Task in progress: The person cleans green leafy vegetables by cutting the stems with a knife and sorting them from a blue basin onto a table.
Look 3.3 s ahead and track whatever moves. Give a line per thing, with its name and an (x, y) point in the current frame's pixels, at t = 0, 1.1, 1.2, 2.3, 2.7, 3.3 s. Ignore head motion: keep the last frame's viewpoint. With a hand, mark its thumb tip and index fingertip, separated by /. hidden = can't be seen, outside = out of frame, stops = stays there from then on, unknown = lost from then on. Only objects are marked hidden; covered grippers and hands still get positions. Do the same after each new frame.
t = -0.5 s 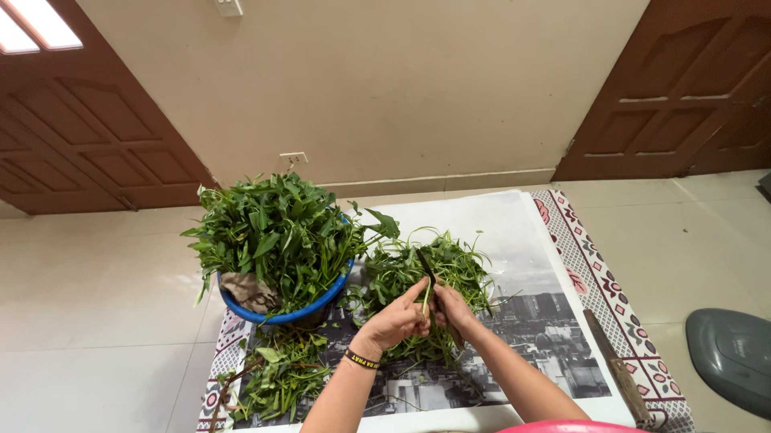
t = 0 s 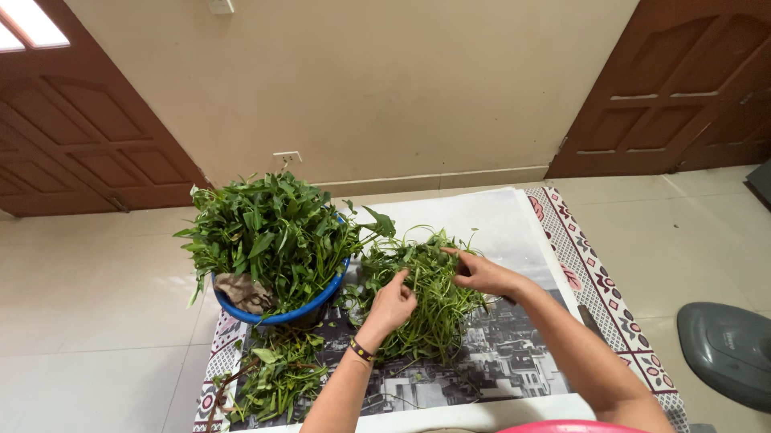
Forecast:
small dark-bladed knife: (477, 277) (469, 258) (474, 266) (471, 279) (470, 266) (469, 283)
left hand: (410, 296)/(405, 267) (441, 295)/(442, 290) (443, 300)/(444, 297) (448, 303)/(450, 296) (451, 314)/(451, 316) (439, 292)/(441, 295)
right hand: (457, 281)/(445, 249) (464, 269)/(464, 234) (466, 273)/(465, 236) (455, 275)/(459, 241) (458, 271)/(466, 242) (450, 274)/(459, 244)

